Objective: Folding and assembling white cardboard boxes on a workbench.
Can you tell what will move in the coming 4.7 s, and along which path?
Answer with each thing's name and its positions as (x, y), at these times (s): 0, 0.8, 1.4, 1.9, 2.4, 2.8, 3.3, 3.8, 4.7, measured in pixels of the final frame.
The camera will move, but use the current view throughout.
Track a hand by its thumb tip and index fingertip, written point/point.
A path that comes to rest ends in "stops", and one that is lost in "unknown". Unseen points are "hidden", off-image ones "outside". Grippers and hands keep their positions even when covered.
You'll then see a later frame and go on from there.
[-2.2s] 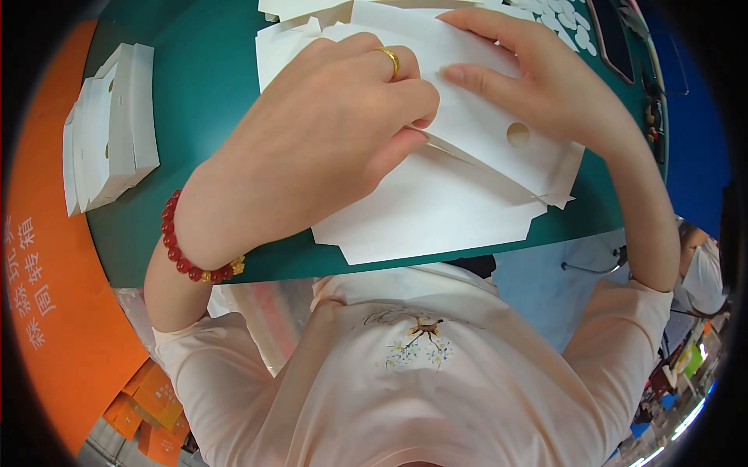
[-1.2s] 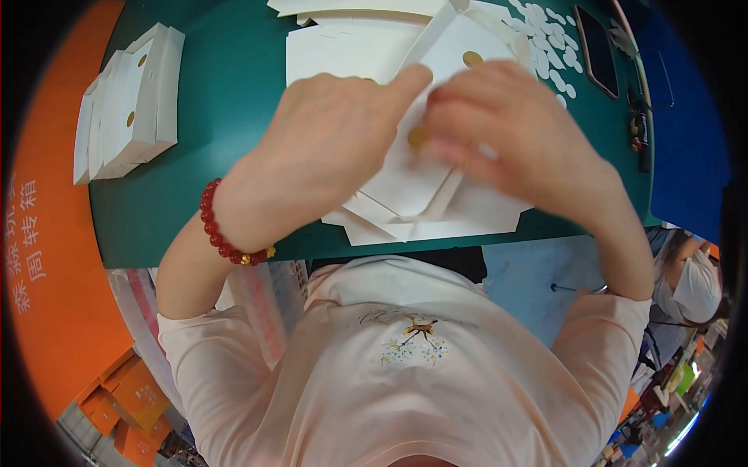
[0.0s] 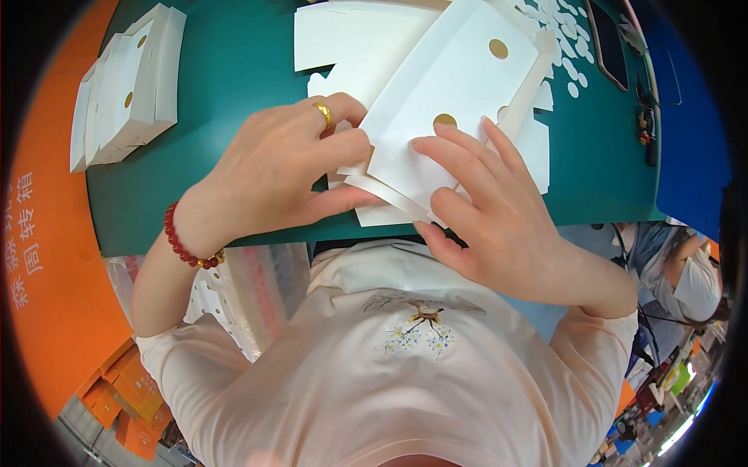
white cardboard box with round holes: (462, 93) (463, 88) (472, 84) (473, 81) (480, 74) (464, 98) (466, 98) (448, 144) (446, 159)
left hand: (359, 192)/(354, 161) (361, 194)/(367, 170) (386, 176)/(383, 157) (358, 162)/(361, 147) (418, 166)/(418, 121) (405, 211)/(372, 184) (492, 69)/(499, 37) (479, 97)/(471, 58) (472, 78)/(491, 7)
right hand: (429, 224)/(452, 211) (435, 172)/(415, 127) (443, 217)/(469, 210) (447, 202)/(461, 206) (449, 190)/(468, 164) (434, 226)/(439, 215) (433, 224)/(442, 210) (493, 59)/(483, 24) (502, 77)/(476, 50)

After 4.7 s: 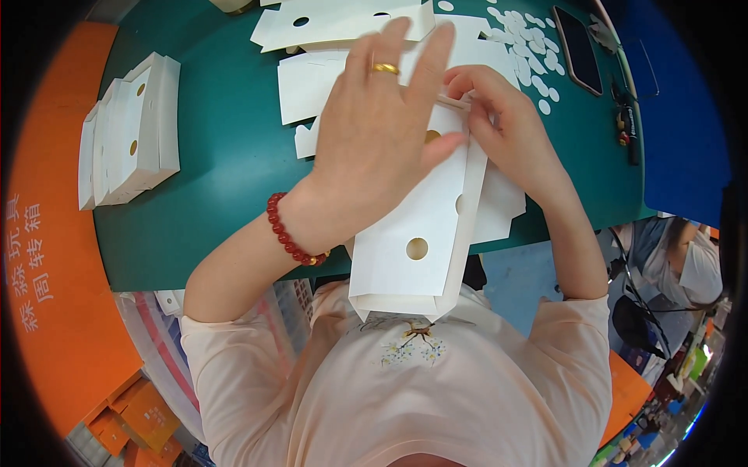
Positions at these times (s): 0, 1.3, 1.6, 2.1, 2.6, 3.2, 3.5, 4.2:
white cardboard box with round holes: (421, 196) (404, 143) (398, 141) (396, 129) (394, 133) (395, 134) (392, 135) (398, 138)
left hand: (442, 114)/(450, 44) (369, 31)/(383, 6) (400, 255)/(407, 244) (412, 227)/(420, 224) (412, 231)/(419, 231) (414, 233)/(418, 236) (412, 231)/(419, 234) (357, 248)/(371, 246)
right hand: (473, 106)/(446, 84) (469, 54)/(454, 42) (483, 238)/(478, 234) (458, 232)/(461, 236) (450, 237)/(442, 234) (462, 240)/(460, 231) (451, 235)/(447, 232) (433, 233)/(434, 233)

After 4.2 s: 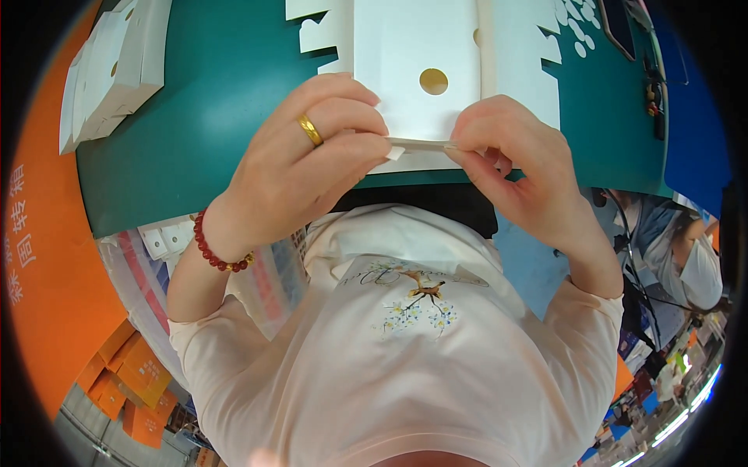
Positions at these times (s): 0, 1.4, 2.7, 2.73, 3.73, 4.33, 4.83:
white cardboard box with round holes: (423, 41) (425, 42) (425, 39) (424, 39) (429, 41) (427, 34) (412, 25)
left hand: (365, 161)/(383, 156) (384, 144)/(388, 140) (371, 146)/(383, 143) (371, 145)/(383, 142) (392, 143)/(393, 133) (390, 157)/(412, 133) (369, 148)/(382, 138)
right hand: (458, 151)/(461, 148) (452, 150)/(442, 142) (438, 152)/(430, 143) (438, 152)/(431, 143) (454, 149)/(453, 136) (447, 159)/(437, 140) (452, 143)/(447, 131)

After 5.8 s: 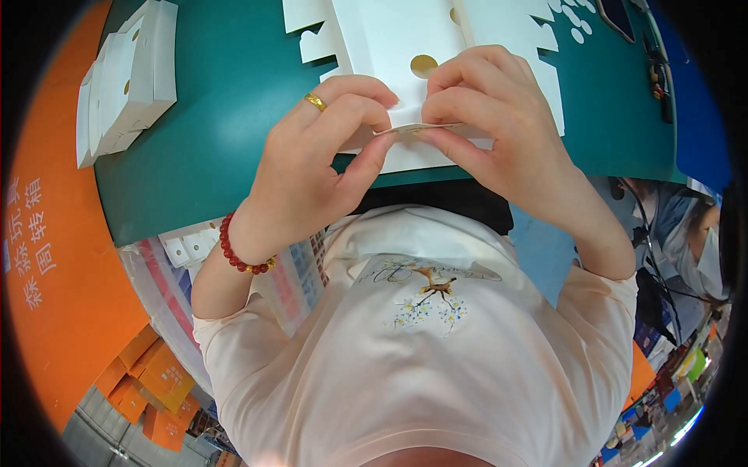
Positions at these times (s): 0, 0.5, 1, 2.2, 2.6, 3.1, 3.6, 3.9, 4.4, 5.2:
white cardboard box with round holes: (407, 29) (399, 29) (405, 42) (421, 53) (442, 46) (453, 75) (432, 10) (427, 8) (430, 10) (431, 13)
left hand: (381, 138)/(384, 125) (395, 136)/(395, 118) (390, 131)/(392, 125) (312, 90)/(356, 41) (329, 99)/(345, 53) (412, 175)/(420, 150) (430, 109)/(430, 105) (426, 106)/(442, 100) (438, 114)/(457, 106) (442, 112)/(461, 103)
right hand: (437, 134)/(439, 122) (449, 136)/(434, 118) (450, 123)/(432, 112) (543, 122)/(531, 119) (532, 120)/(515, 93) (552, 63)/(507, 29) (507, 137)/(501, 117) (490, 128)/(492, 121) (492, 130)/(495, 122) (494, 115)/(495, 107)

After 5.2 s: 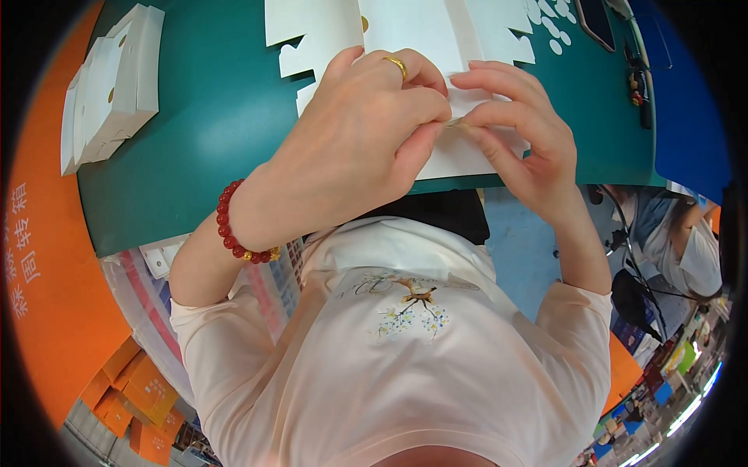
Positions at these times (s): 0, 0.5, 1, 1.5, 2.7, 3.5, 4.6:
white cardboard box with round holes: (411, 28) (418, 30) (407, 27) (404, 33) (398, 39) (391, 39) (375, 33)
left hand: (418, 128)/(438, 119) (420, 122)/(427, 117) (408, 137)/(422, 118) (363, 136)/(363, 127) (362, 135)/(380, 133) (372, 129)/(377, 122) (358, 157)/(369, 141)
right hand: (470, 129)/(471, 122) (461, 134)/(466, 119) (460, 132)/(462, 122) (431, 121)/(427, 112) (428, 130)/(422, 122) (425, 130)/(415, 118) (446, 139)/(446, 121)

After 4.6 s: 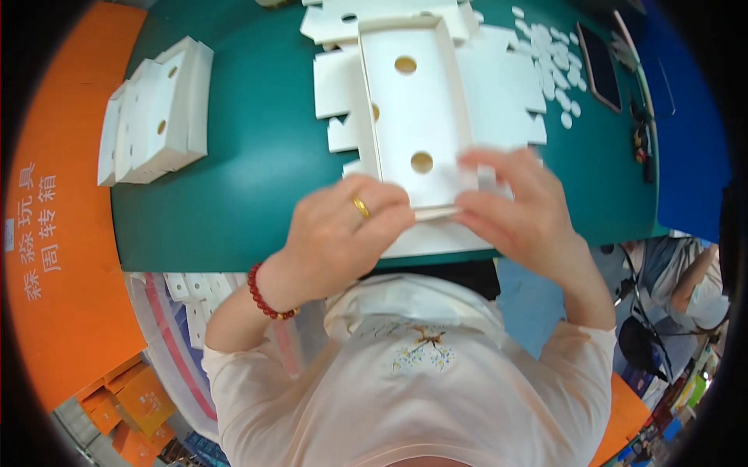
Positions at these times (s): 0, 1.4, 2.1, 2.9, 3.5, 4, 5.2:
white cardboard box with round holes: (413, 113) (102, 114) (126, 83) (141, 91) stops
white cardboard box blank with round holes: hidden outside outside outside outside (473, 117) (450, 119)
left hand: (392, 225)/(404, 213) (118, 154)/(102, 165) (164, 125)/(147, 134) (385, 42)/(369, 23) outside/(358, 1) (417, 208)/(429, 209) (454, 172)/(464, 166)
right hand: (467, 212)/(468, 199) (496, 180)/(484, 167) (484, 190)/(474, 178) (475, 152)/(469, 145) (473, 149)/(468, 142) (578, 98)/(546, 86) (481, 157)/(499, 62)

